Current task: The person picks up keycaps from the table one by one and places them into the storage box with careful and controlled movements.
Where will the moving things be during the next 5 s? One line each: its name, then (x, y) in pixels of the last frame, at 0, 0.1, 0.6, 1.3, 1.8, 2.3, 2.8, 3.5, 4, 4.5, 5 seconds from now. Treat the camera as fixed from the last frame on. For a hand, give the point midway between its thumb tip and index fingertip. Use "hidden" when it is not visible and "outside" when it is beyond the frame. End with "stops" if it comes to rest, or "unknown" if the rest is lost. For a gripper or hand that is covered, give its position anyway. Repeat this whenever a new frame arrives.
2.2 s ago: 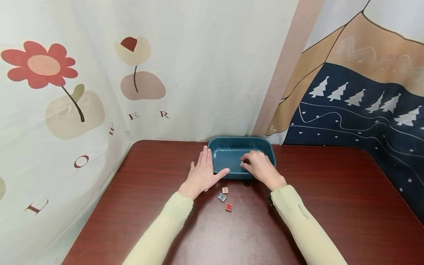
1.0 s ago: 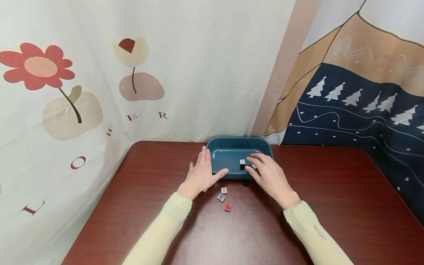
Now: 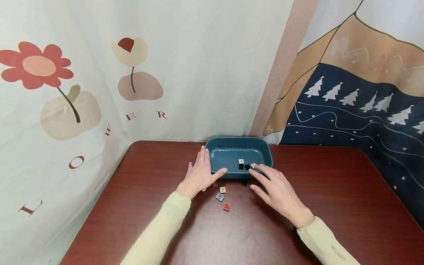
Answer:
black keycap: (244, 183) (244, 183) (244, 183) (244, 184) (245, 185) (248, 188) (250, 193) (253, 195) (255, 188) (258, 174) (257, 161)
right hand: (245, 180) (244, 183) (239, 190) (234, 194) (238, 196) (242, 195) (245, 196) (248, 199) (249, 190) (252, 175) (251, 163)

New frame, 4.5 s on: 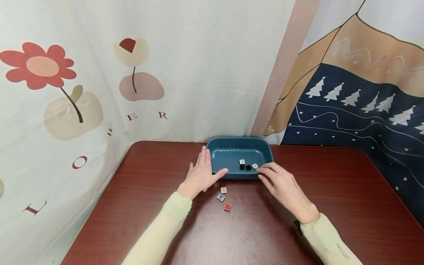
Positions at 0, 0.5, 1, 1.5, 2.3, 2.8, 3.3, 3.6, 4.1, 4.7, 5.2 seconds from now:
black keycap: (259, 174) (258, 161) (256, 155) (252, 153) (249, 158) (248, 162) stops
right hand: (253, 175) (252, 163) (249, 156) (245, 154) (242, 156) (242, 156) (251, 155) (258, 160) stops

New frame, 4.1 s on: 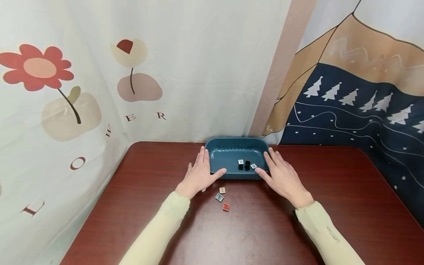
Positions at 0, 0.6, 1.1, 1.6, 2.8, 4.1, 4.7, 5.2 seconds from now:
beige keycap: hidden hidden hidden (193, 188) (193, 188) (192, 188) (198, 180) (210, 168)

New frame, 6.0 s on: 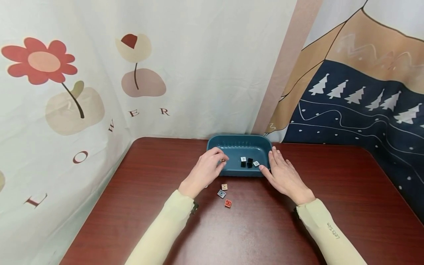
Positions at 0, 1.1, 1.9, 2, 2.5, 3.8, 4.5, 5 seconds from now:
left hand: (221, 163) (226, 160) (225, 160) (224, 162) (212, 172) (205, 194) (200, 195) (200, 196)

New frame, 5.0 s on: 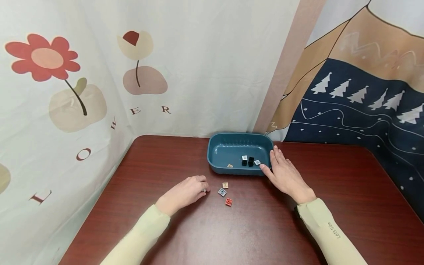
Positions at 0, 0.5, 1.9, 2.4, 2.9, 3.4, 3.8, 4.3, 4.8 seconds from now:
white keycap: (204, 191) (206, 189) (225, 162) (225, 157) (225, 156) (226, 158) stops
left hand: (201, 193) (203, 192) (222, 164) (222, 159) (222, 158) (222, 157) (222, 158) (223, 163) (230, 171)

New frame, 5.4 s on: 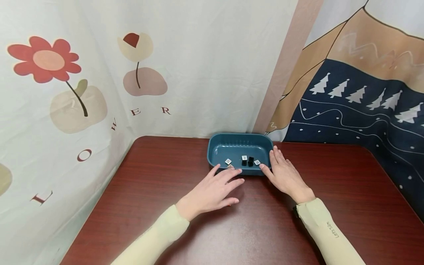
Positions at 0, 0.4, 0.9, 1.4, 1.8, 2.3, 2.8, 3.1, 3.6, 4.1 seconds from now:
left hand: (234, 191) (233, 202) (231, 208) (229, 206) (226, 206) (223, 206) (221, 205) (220, 205) (221, 195) (223, 176)

